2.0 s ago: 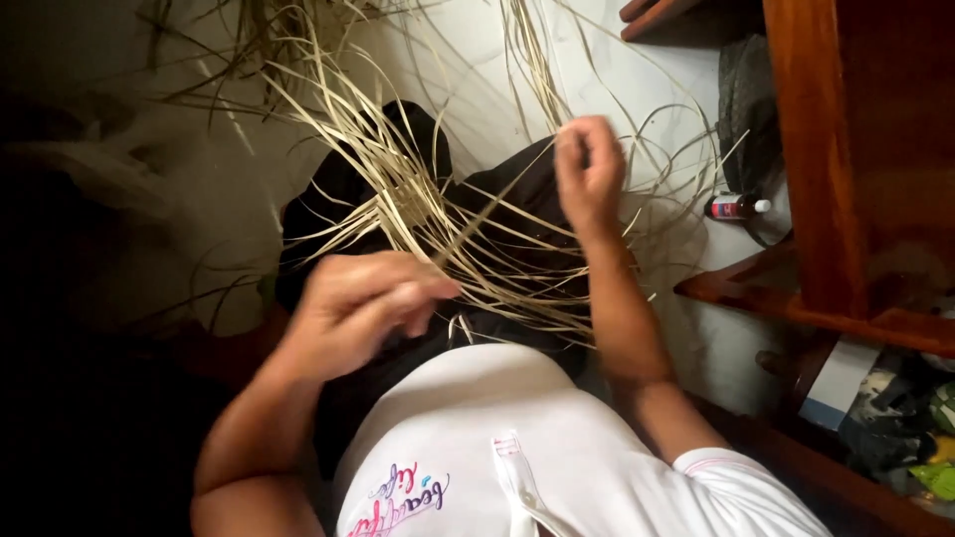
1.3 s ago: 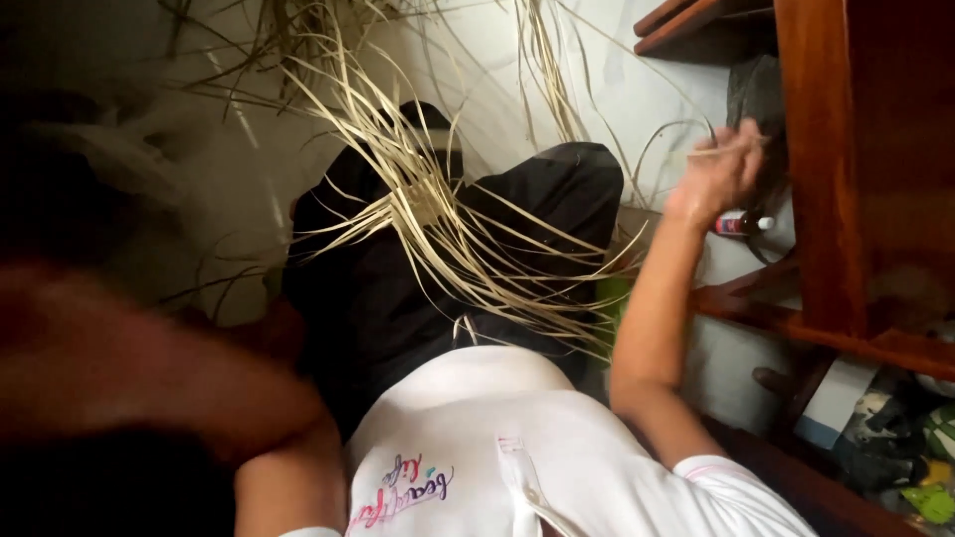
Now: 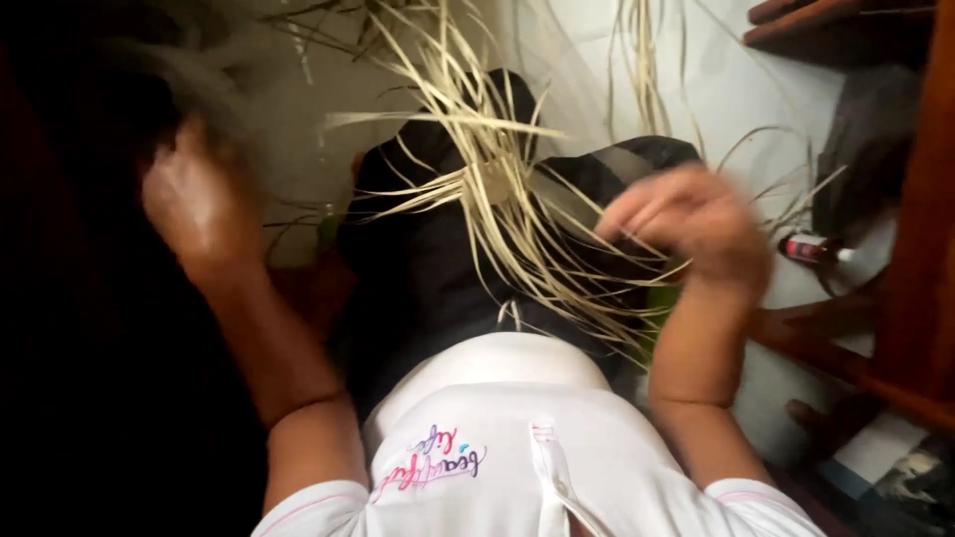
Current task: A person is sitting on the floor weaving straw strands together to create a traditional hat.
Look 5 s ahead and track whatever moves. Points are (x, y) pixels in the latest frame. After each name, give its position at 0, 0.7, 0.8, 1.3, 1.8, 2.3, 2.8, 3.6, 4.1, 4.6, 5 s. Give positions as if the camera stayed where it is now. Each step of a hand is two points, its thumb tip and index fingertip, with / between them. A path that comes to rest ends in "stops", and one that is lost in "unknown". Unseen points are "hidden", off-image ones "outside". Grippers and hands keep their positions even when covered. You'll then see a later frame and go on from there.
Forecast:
single straw strand: (485, 125) (487, 158) (488, 158) (491, 151) (522, 141) (499, 163) hidden hidden hidden hidden hidden
left hand: (235, 156)/(198, 123) (457, 137)/(436, 163) (457, 139)/(441, 160) (463, 163)/(461, 156) (452, 177)/(464, 171) (476, 175)/(475, 177) (477, 182)/(480, 183) (475, 184)/(481, 184) (476, 194)/(486, 183) (483, 186)/(483, 181) (474, 184)/(480, 173)
right hand: (659, 229)/(655, 228) (520, 155)/(524, 150) (519, 156)/(524, 154) (523, 149)/(526, 150) (599, 97)/(612, 100) (517, 178)/(524, 168) (614, 88)/(600, 91) (520, 197)/(536, 178) (488, 174)/(489, 167) (488, 151)/(491, 159) (488, 168)/(492, 165)

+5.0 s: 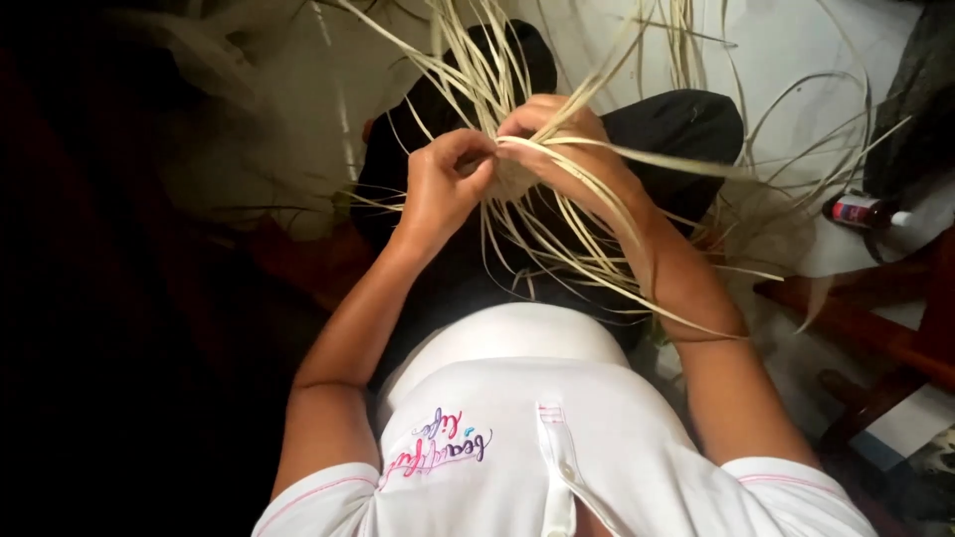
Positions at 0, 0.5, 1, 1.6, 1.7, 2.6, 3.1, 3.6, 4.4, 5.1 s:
partly woven straw hat piece: (509, 176) (507, 181) (507, 182) (512, 184) (512, 184) (509, 191) (514, 195) (516, 197) (514, 192) (527, 194)
left hand: (488, 167)/(495, 154) (496, 169)/(502, 168) (489, 166)/(492, 173) (501, 175)/(501, 176) (500, 178)/(501, 176) (497, 183)/(503, 189) (502, 188)/(504, 192) (499, 197)/(506, 194) (499, 187)/(501, 185) (499, 198)/(519, 185)
right hand: (503, 150)/(508, 146) (491, 153)/(500, 148) (507, 157)/(506, 152) (525, 169)/(518, 161) (520, 169)/(516, 156) (512, 184)/(519, 185) (512, 184)/(517, 183) (518, 189)/(519, 189) (507, 173)/(513, 160) (524, 167)/(521, 149)

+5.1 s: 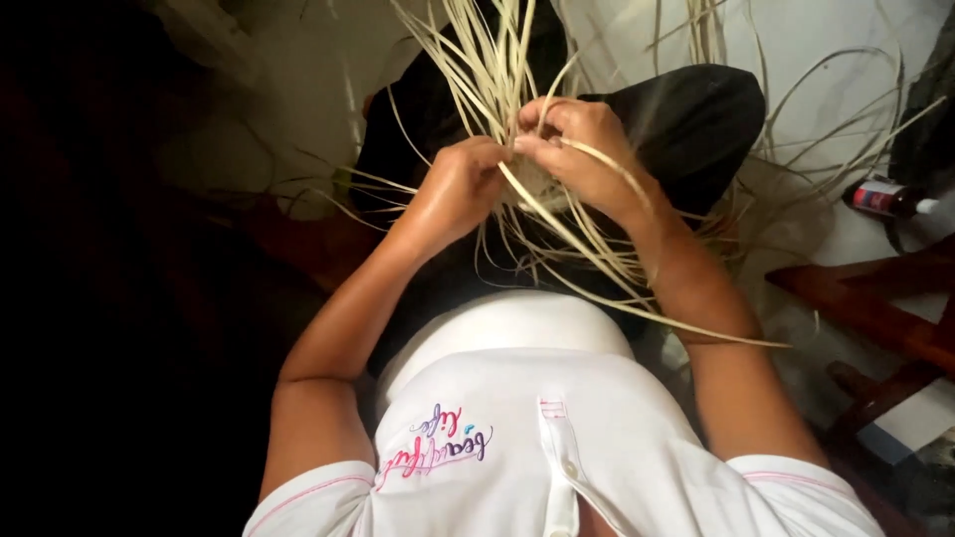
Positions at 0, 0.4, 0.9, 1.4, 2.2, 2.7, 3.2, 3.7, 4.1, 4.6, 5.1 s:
partly woven straw hat piece: (525, 176) (523, 177) (536, 178) (537, 181) (546, 177) (531, 178) (534, 172) (547, 149) (537, 145) (541, 158) (540, 161)
left hand: (496, 181)/(517, 166) (510, 158)/(509, 160) (520, 168)/(513, 166) (526, 165)/(518, 169) (525, 182)/(523, 182) (530, 158)/(528, 160) (530, 159)/(505, 176) (550, 135)/(532, 141) (544, 118)/(534, 120) outside/(375, 17) (484, 159)/(482, 166)
right hand: (522, 148)/(519, 127) (526, 169)/(530, 172) (514, 161)/(532, 148) (553, 145)/(554, 164) (538, 133)/(549, 137) (540, 197)/(557, 196) (537, 208)/(541, 213) (544, 265)/(539, 290) (496, 220)/(532, 230) (496, 217)/(532, 233) (597, 288)/(608, 278)

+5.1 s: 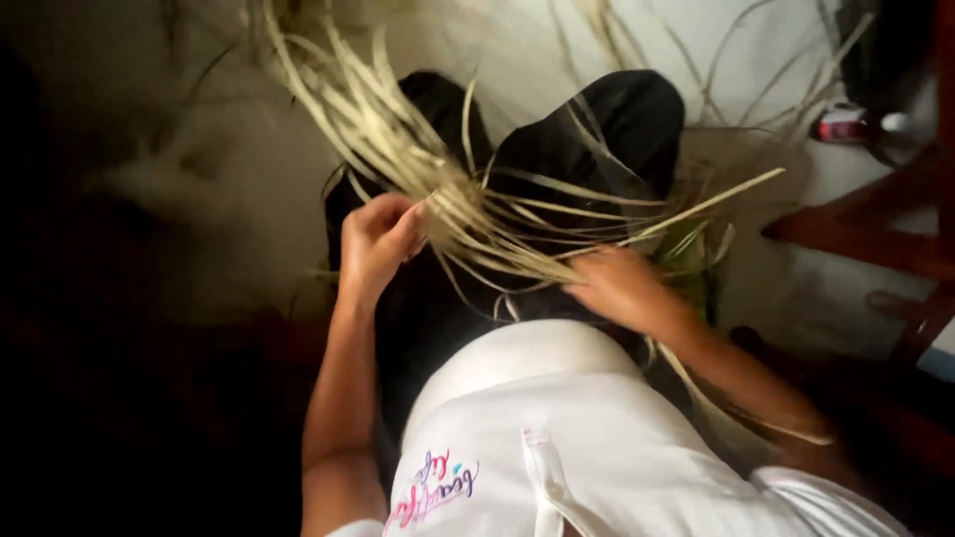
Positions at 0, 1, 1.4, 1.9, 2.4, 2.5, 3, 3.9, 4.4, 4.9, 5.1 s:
partly woven straw hat piece: (452, 206) (445, 203) (450, 200) (448, 229) (442, 249) stops
single straw strand: hidden hidden hidden (548, 3) (549, 60) (528, 92) (548, 160) (453, 213) (457, 234) (514, 148) (493, 145)
left hand: (421, 211)/(423, 217) (417, 205)/(415, 206) (429, 202)/(427, 203) (424, 219)/(430, 232) (352, 221)/(346, 210) (353, 224)/(345, 210) (423, 208)/(428, 192) (434, 236)/(440, 230) (436, 252)/(455, 251) (438, 292)/(467, 291) (334, 336)/(380, 335)
right hand: (581, 293)/(591, 280) (537, 45)/(534, 38) (552, 44)/(555, 43) (559, 55)/(561, 53) (581, 72)/(574, 53) (582, 115)/(570, 97) (764, 107)/(765, 88) (474, 219)/(458, 211) (476, 224)/(464, 225) (584, 48)/(577, 46) outside

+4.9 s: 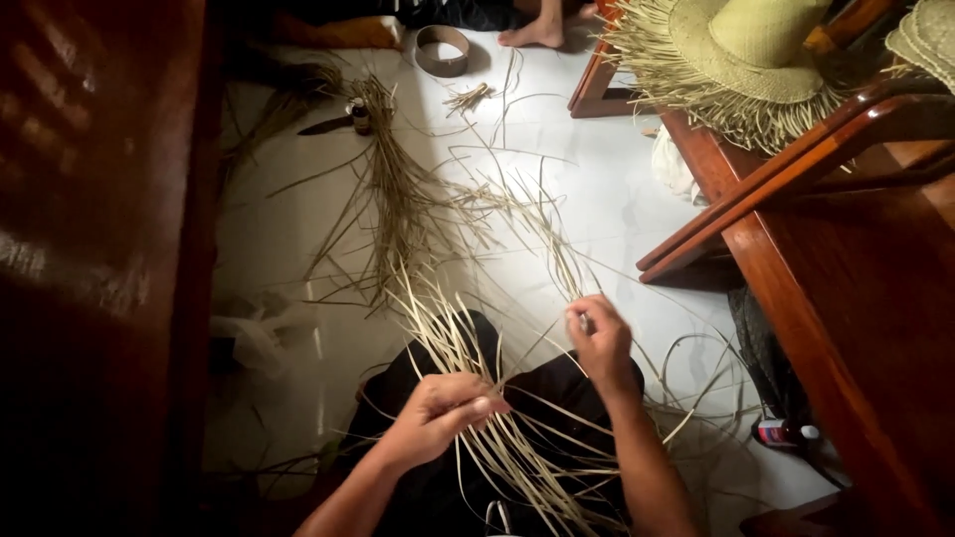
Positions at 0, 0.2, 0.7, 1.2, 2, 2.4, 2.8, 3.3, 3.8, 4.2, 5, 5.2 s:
partly woven straw hat piece: (483, 409) (483, 409) (483, 409) (483, 409) (483, 409) (483, 409) (483, 409) (470, 368) (473, 364) (474, 368) stops
single straw strand: (534, 346) (523, 343) (412, 391) (515, 349) (522, 345) (482, 334) (431, 370) (466, 363) (496, 352) (474, 360) hidden hidden
left hand: (488, 403)/(502, 411) (434, 403)/(458, 410) unknown
right hand: (571, 314)/(568, 311) (609, 302)/(607, 302) (720, 358)/(720, 358) (610, 319)/(608, 322) (814, 331)/(802, 349) (732, 319)/(736, 296) (501, 369)/(503, 368) (479, 359)/(486, 354) (566, 317)/(570, 313) (487, 367)/(492, 359) (484, 396)/(489, 366) (480, 395)/(483, 355)

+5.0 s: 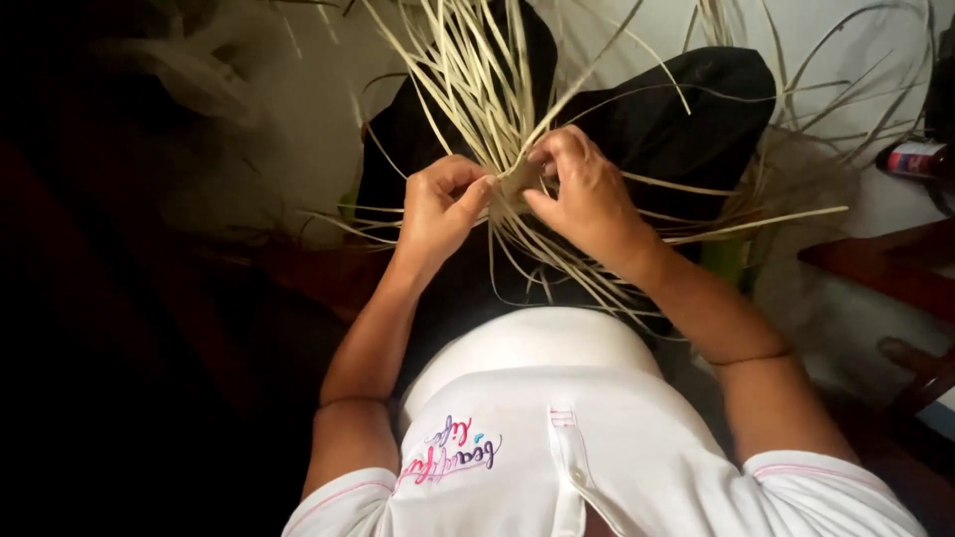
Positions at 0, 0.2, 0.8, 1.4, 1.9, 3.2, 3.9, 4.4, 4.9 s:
partly woven straw hat piece: (512, 189) (516, 187) (514, 194) (514, 201) (510, 208) (513, 212) stops
left hand: (488, 182)/(492, 188) (488, 184)/(495, 187) (486, 185)/(490, 186) (488, 192)/(492, 191) (491, 200)/(501, 197) (501, 200)/(507, 199) (491, 204)/(497, 210) (498, 202)/(507, 202) (507, 199)/(510, 189)
right hand: (527, 201)/(535, 161) (521, 200)/(526, 147) (525, 188)/(529, 150) (511, 197)/(516, 169) (497, 192)/(516, 186) (506, 182)/(514, 181) (510, 193)/(519, 185) (515, 181)/(536, 179) (514, 194)/(533, 188)

